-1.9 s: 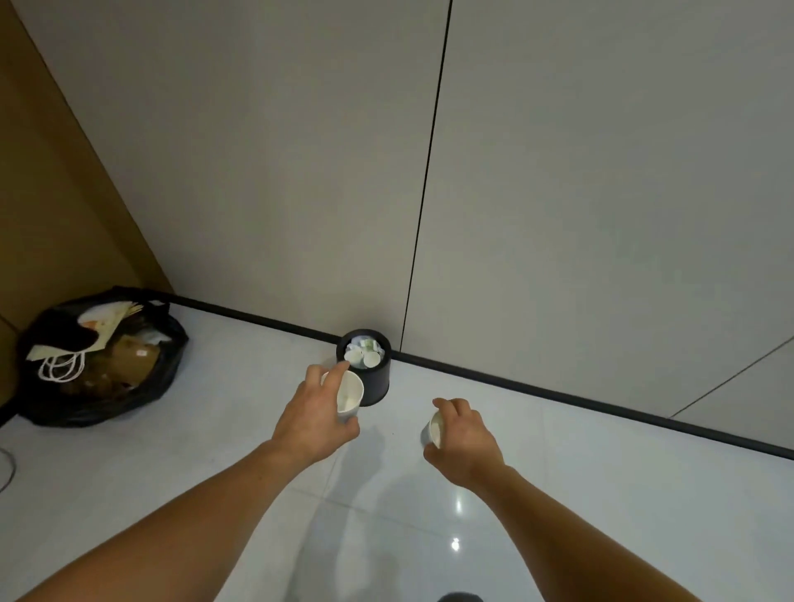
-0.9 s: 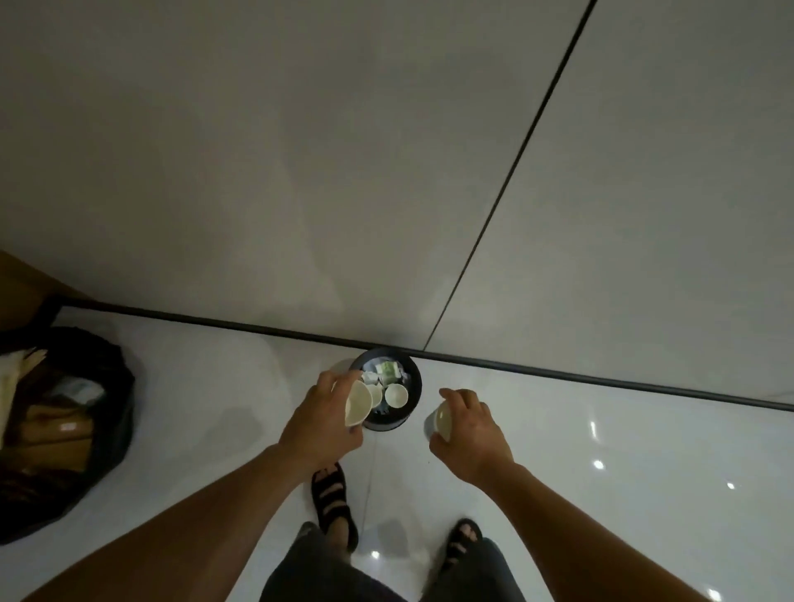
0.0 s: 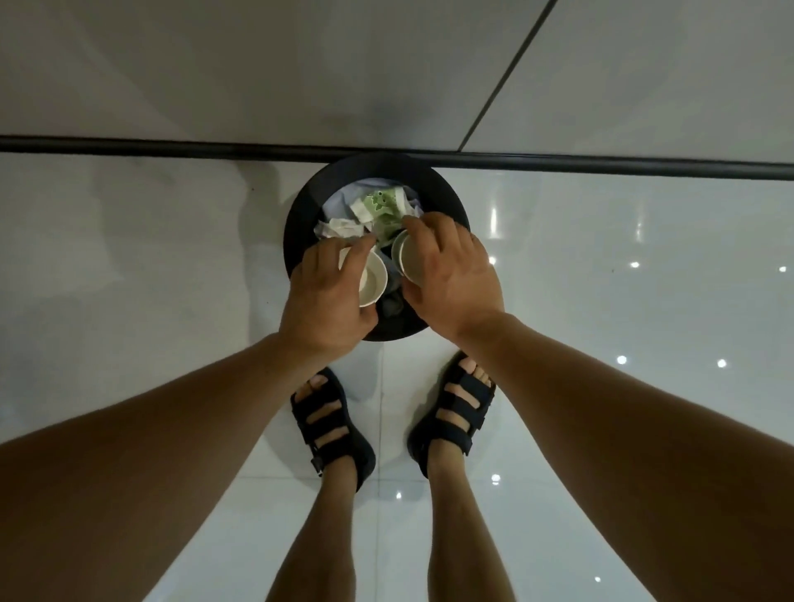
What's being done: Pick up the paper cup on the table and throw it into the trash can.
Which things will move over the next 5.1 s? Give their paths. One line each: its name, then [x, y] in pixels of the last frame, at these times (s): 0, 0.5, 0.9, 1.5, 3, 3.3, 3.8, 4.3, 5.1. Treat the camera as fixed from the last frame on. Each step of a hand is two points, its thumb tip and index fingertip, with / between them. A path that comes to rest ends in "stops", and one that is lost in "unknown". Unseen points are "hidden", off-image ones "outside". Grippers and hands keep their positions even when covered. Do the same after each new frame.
left hand: [370, 312]/[366, 242] [394, 313]/[363, 240] [503, 257]/[449, 102] unknown
right hand: [404, 282]/[415, 224] [398, 292]/[416, 210] [579, 289]/[667, 162] unknown

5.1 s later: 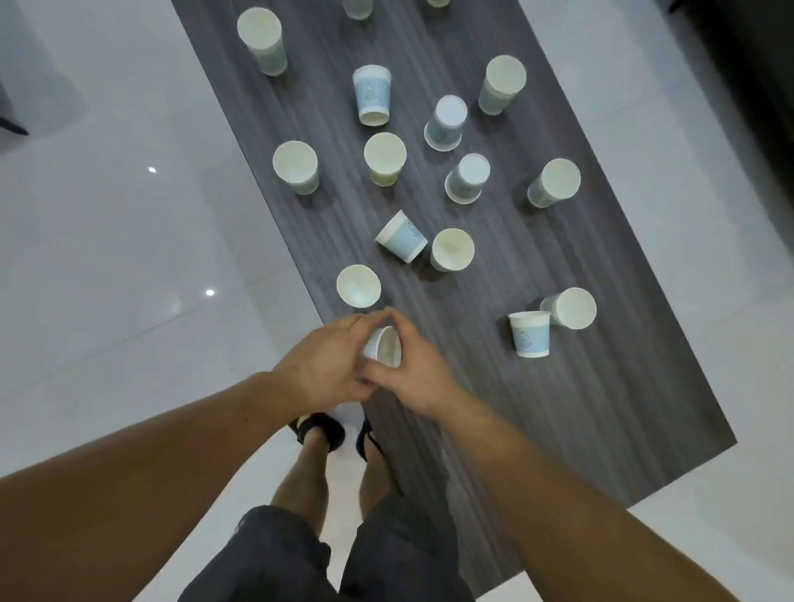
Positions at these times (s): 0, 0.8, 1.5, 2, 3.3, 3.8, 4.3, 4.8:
white paper cup: [383, 348] [152, 341] outside hidden hidden outside outside outside
white paper cup: [359, 287] [274, 299] outside outside outside outside outside outside
left hand: [379, 378]/[390, 309] [159, 368]/[107, 302] outside unknown
right hand: [353, 364]/[381, 308] [276, 309]/[263, 266] outside outside outside outside outside outside

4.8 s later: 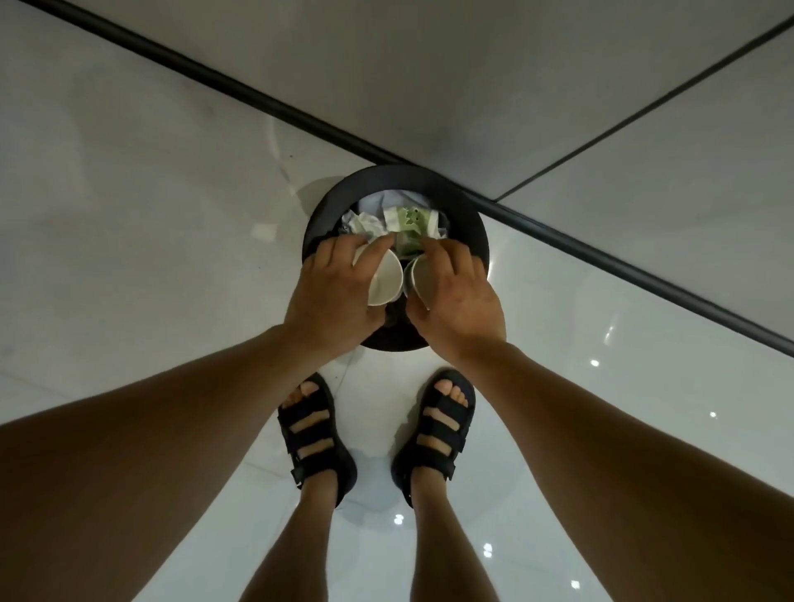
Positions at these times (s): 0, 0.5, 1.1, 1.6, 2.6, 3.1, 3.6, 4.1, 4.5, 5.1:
white paper cup: [385, 277] [363, 285] stops
left hand: [379, 313]/[383, 243] [399, 298]/[373, 228] unknown
right hand: [408, 293]/[427, 241] [398, 301]/[438, 228] unknown

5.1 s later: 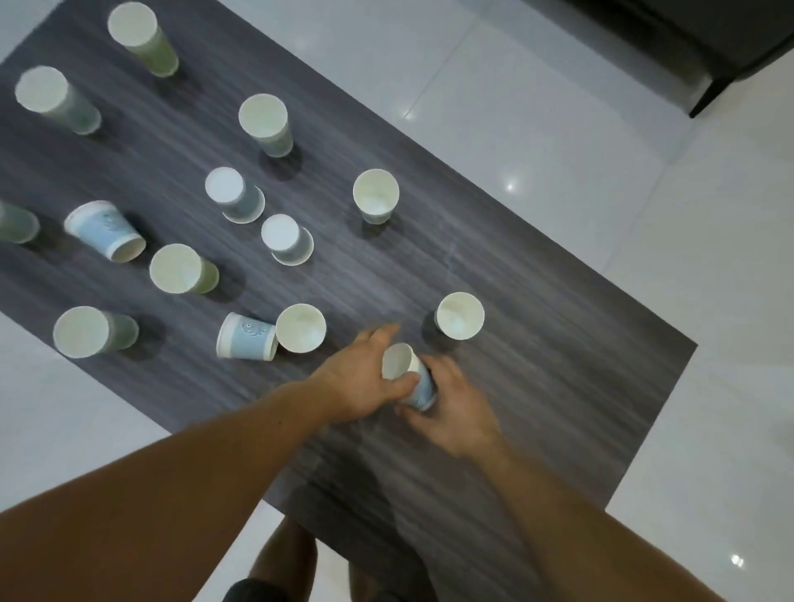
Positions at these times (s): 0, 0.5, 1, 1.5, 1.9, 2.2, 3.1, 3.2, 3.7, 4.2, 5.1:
blue and white paper cup: [408, 376] [314, 373] outside hidden hidden hidden hidden hidden hidden outside outside
white paper cup: [459, 317] [433, 336] [152, 524] outside hidden hidden hidden hidden hidden outside outside
left hand: [416, 377]/[398, 321] [323, 385]/[308, 331] outside unknown
right hand: [394, 406]/[413, 356] [426, 353]/[428, 310] [149, 564]/[117, 490] unknown

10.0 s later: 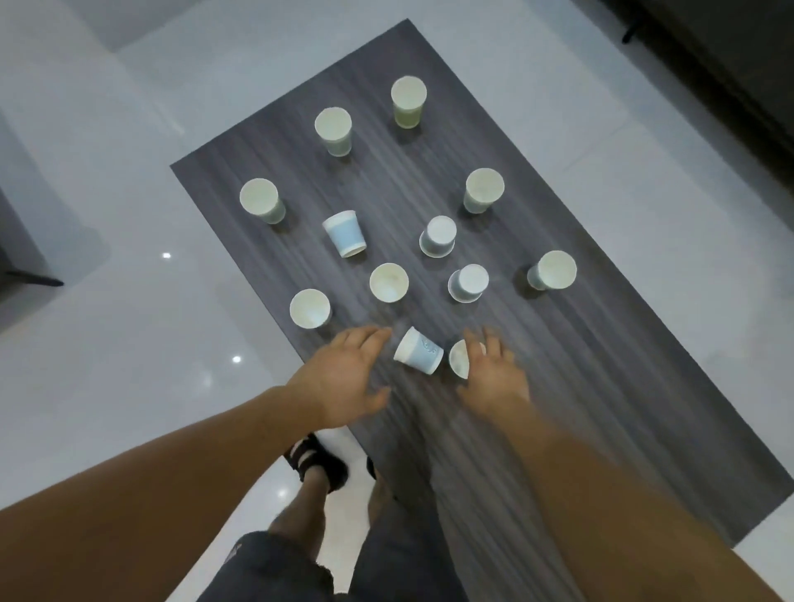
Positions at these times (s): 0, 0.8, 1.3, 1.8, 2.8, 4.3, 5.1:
white paper cup: [464, 359] [356, 342] [259, 402] outside hidden hidden outside
blue and white paper cup: [419, 351] [407, 349] [365, 362] [60, 591] outside hidden outside
left hand: [392, 385]/[388, 321] [361, 367]/[348, 306] [266, 431]/[230, 372] outside unknown
right hand: [458, 388]/[469, 328] [386, 329]/[405, 298] [357, 384]/[364, 336] outside unknown

